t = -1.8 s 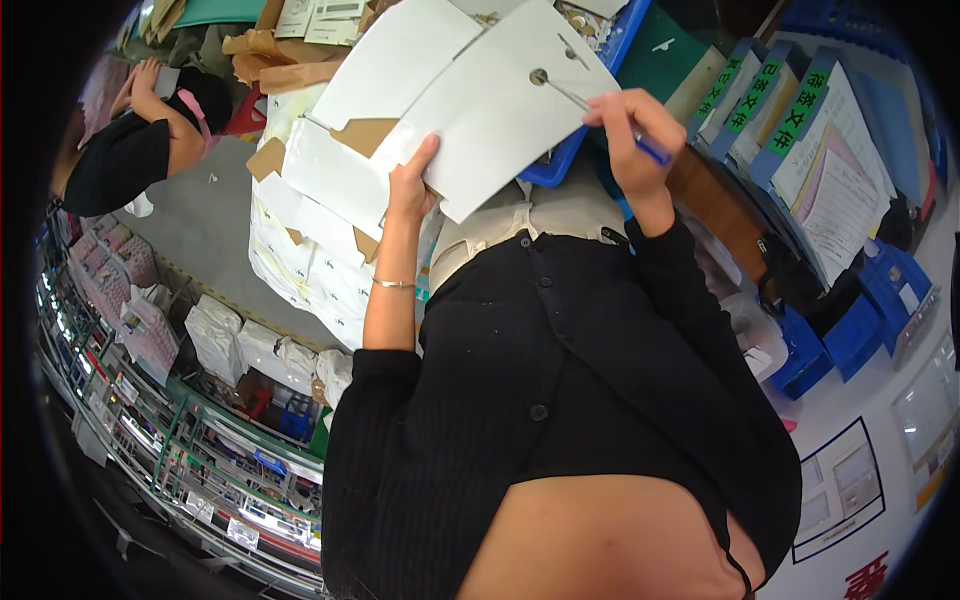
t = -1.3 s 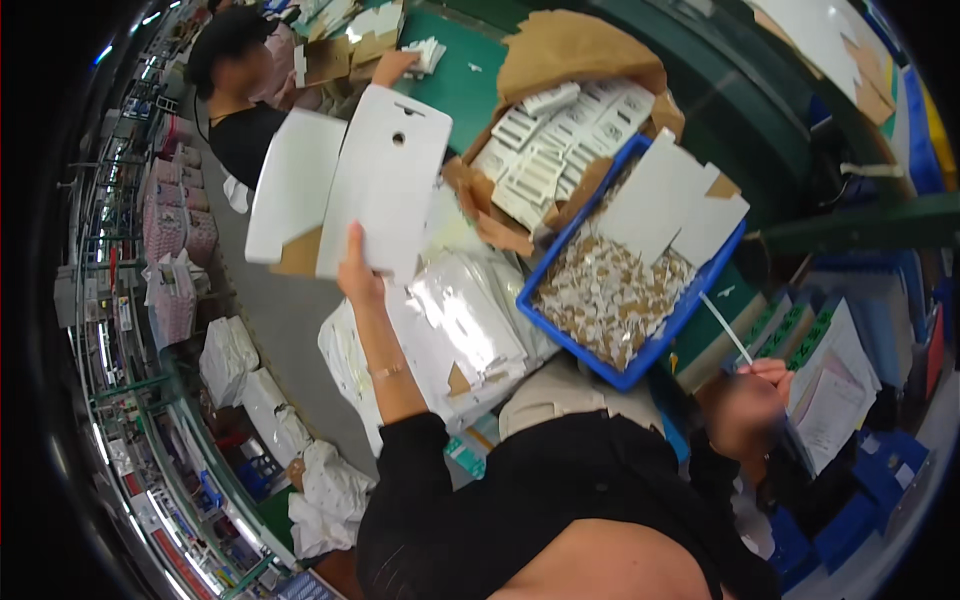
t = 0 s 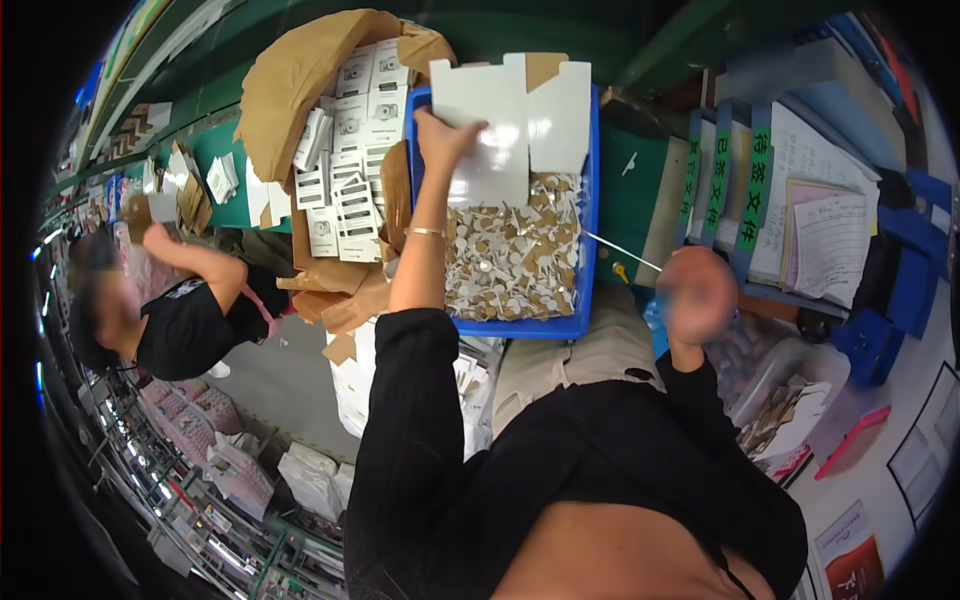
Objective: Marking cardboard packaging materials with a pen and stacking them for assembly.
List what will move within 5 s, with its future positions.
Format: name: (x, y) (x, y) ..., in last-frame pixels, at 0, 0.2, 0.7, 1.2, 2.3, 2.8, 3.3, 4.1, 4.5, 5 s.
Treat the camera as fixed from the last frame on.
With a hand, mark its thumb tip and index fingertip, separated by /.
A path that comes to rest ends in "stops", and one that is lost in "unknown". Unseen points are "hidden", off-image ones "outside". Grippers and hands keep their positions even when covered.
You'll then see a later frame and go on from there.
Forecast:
blue-handled screwdriver: (654, 267) (670, 266) (625, 258) (610, 253) (611, 308) (611, 322) (584, 326) (417, 309) (405, 326) (472, 285)
white die-cut cardboard blanks: (507, 127) (478, 98) (486, 224) (483, 229) (362, 313) (224, 245) (271, 189) stops
thick stack of white cardboard blanks: (468, 382) (468, 382) (468, 382) (468, 382) (468, 382) (468, 382) (468, 382) (420, 356) (419, 388) (429, 421)
left hand: (478, 122)/(443, 112) (443, 124)/(431, 119) (501, 257)/(487, 251) (494, 263)/(484, 254) (402, 367)/(375, 359) (236, 245)/(234, 231) (288, 135)/(285, 135) (424, 375)/(434, 386) (446, 396)/(443, 400) (446, 425)/(406, 424)
right hand: (728, 275)/(688, 277) (739, 274)/(701, 274) (626, 246)/(618, 251) (612, 246)/(605, 252) (711, 346)/(682, 351) (689, 332)/(656, 351) (636, 337)/(613, 353) (417, 330)/(430, 310) (419, 360)/(414, 333) (476, 364)/(447, 312)

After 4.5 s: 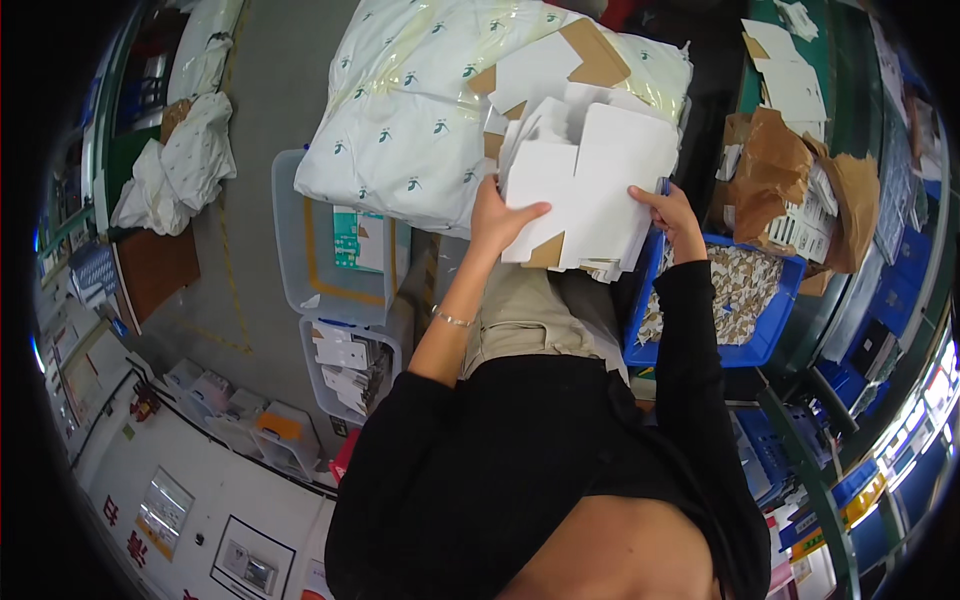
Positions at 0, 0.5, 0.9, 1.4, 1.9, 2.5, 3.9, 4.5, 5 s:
blue-handled screwdriver: (665, 190) (693, 277) (705, 331) (713, 383) (720, 364) (741, 339) (728, 346) (722, 368) (728, 413)
thick stack of white cardboard blanks: (582, 187) (743, 364) (740, 381) (774, 377) (778, 359) (804, 361) (832, 390) stops
white die-cut cardboard blanks: hidden hidden hidden hidden hidden hidden (767, 332) (733, 318) (768, 363)
left hand: (541, 205)/(506, 183) (622, 292)/(645, 248) (694, 313)/(735, 287) (732, 334)/(764, 283) (744, 242)/(743, 253) (790, 294)/(803, 269) (765, 314)/(787, 294) (729, 290)/(747, 259) (775, 295)/(769, 264)
right hand: (614, 190)/(632, 179) (723, 359)/(756, 336) (706, 374)/(737, 378) (700, 370)/(723, 364) (716, 350)/(735, 350) (748, 331)/(740, 343) (734, 337)/(741, 358) (725, 355)/(739, 353) (741, 397)/(733, 394)

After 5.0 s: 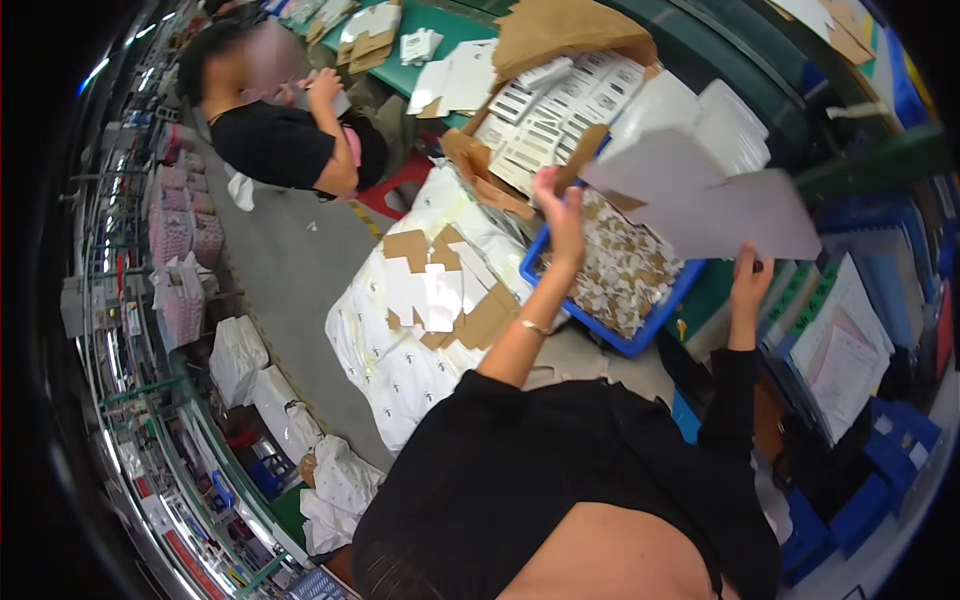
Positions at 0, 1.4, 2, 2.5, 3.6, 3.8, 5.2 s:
blue-handled screwdriver: (758, 265) (670, 336) (691, 330) (663, 319) (662, 337) (657, 337) (660, 320)
white die-cut cardboard blanks: (698, 198) (571, 305) (574, 291) (578, 279) (579, 286) (582, 287) (573, 283)
left hand: (580, 191)/(575, 175) (544, 332)/(531, 327) (557, 311)/(543, 311) (562, 315)/(550, 312) (563, 311)/(547, 312) (565, 311)/(550, 310) (557, 306)/(540, 302)
right hand: (743, 241)/(739, 249) (658, 325)/(671, 323) (710, 335)/(694, 334) (669, 311)/(660, 316) (671, 333)/(661, 344) (657, 330)/(650, 339) (664, 315)/(654, 328)

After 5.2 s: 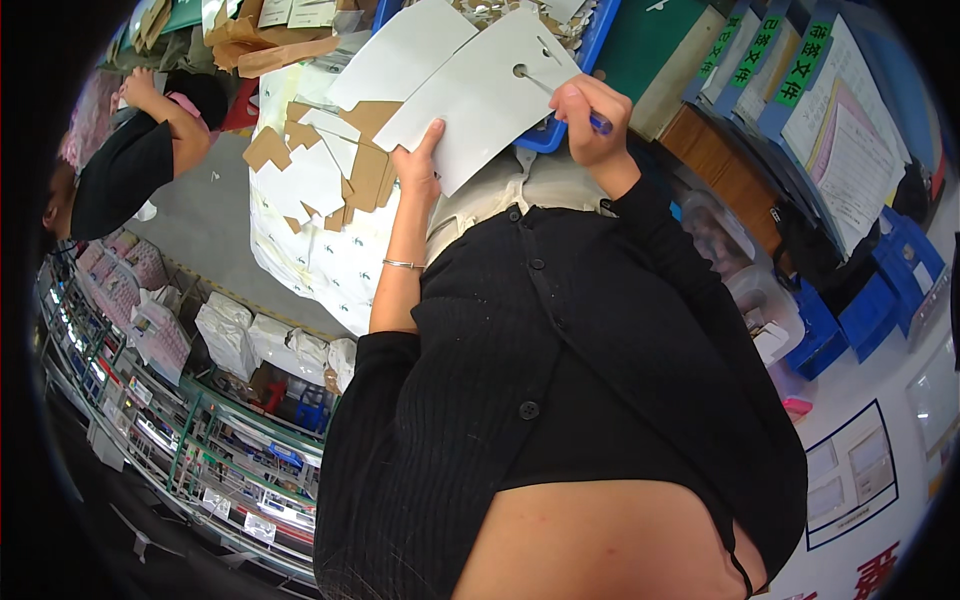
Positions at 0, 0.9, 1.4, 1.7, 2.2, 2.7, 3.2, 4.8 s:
blue-handled screwdriver: (570, 102) (582, 104) (781, 80) (722, 51) (611, 24) (509, 28) (608, 10) hidden
white die-cut cardboard blanks: (453, 90) (480, 65) (460, 67) (437, 64) (321, 112) (319, 123) (310, 116) outside
left hand: (439, 124)/(423, 126) (447, 111)/(434, 108) (409, 126)/(408, 124) (395, 140)/(392, 127) (345, 181)/(327, 168) (370, 185)/(343, 171) (313, 177)/(321, 162) (200, 9)/(198, 13)
right hand: (573, 94)/(565, 114) (565, 83)/(559, 90) (798, 47)/(771, 10) (679, 10)/outside outside (464, 9)/outside outside (626, 81)/(614, 53)

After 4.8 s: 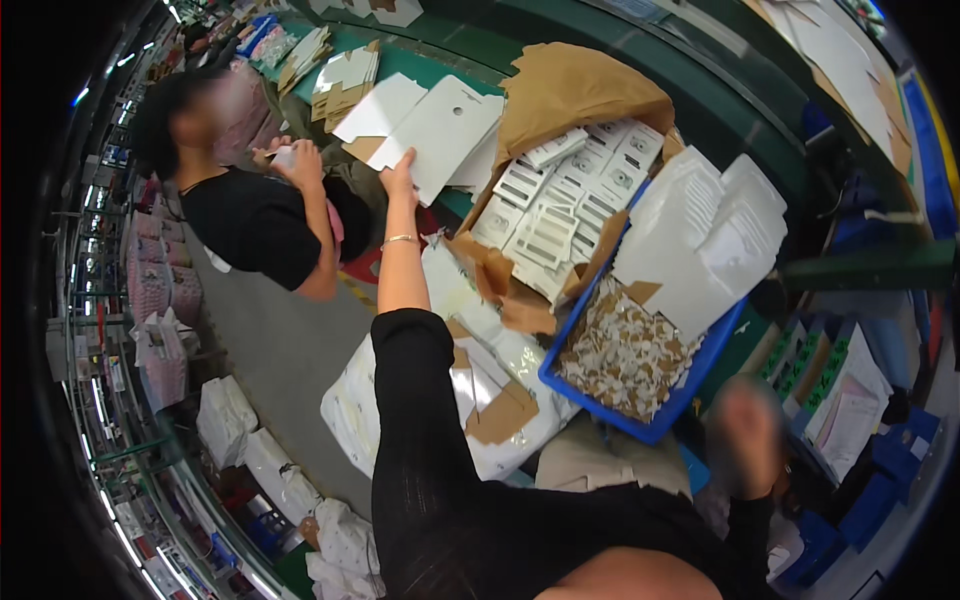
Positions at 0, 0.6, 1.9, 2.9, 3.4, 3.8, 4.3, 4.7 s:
blue-handled screwdriver: hidden (728, 413) (710, 316) (789, 413) hidden hidden hidden (778, 389)
white die-cut cardboard blanks: (420, 132) (399, 146) (441, 144) (441, 144) (441, 144) (441, 144) hidden hidden
white die-cut cardboard blanks: hidden hidden (693, 265) (700, 429) (710, 445) (676, 465) (663, 456) (660, 457)
left hand: (413, 152)/(405, 151) (405, 168)/(410, 166) (669, 256)/(647, 215) (627, 448)/(613, 410) (635, 445)/(628, 401) (627, 395)/(678, 375) (688, 376)/(717, 364) (688, 359)/(707, 369)
right hand: (729, 413)/(728, 393) (711, 412)/(711, 393) (705, 310)/(713, 304) (772, 396)/(803, 356) (825, 410)/(802, 385) (810, 366)/(776, 387) (787, 358)/(760, 359) (754, 380)/(750, 364)

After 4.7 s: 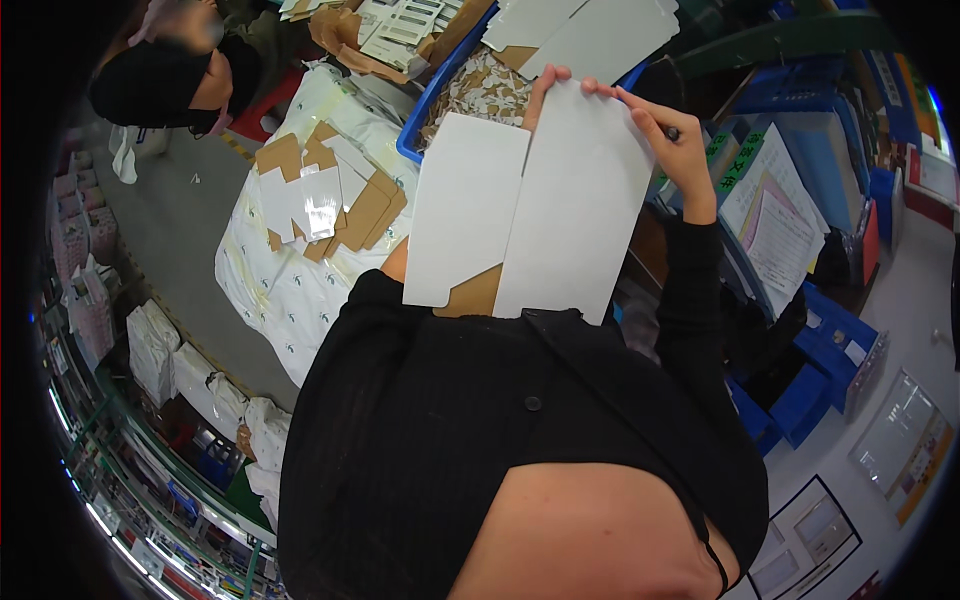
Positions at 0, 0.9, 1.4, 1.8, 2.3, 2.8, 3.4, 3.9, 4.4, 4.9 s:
blue-handled screwdriver: (670, 133) (648, 148) (621, 188) (606, 205) (611, 186) (609, 173) (615, 168) (623, 167) (586, 188) (595, 182)
white die-cut cardboard blanks: (528, 207) (512, 110) (488, 160) (486, 163) (469, 153) (484, 154) (474, 150) (476, 153) (483, 149) (489, 146)
left hand: (538, 74)/(560, 76) (491, 164)/(466, 146) (465, 199)/(444, 185) stops
right hand: (635, 116)/(628, 104) (633, 127)/(629, 124) (640, 186)/(618, 188) (618, 200)/(604, 206) (606, 174)/(593, 182) (626, 162)/(611, 175) (622, 156)/(611, 170) (650, 163)/(628, 172) (596, 176)/(585, 188) (613, 172)/(598, 184)

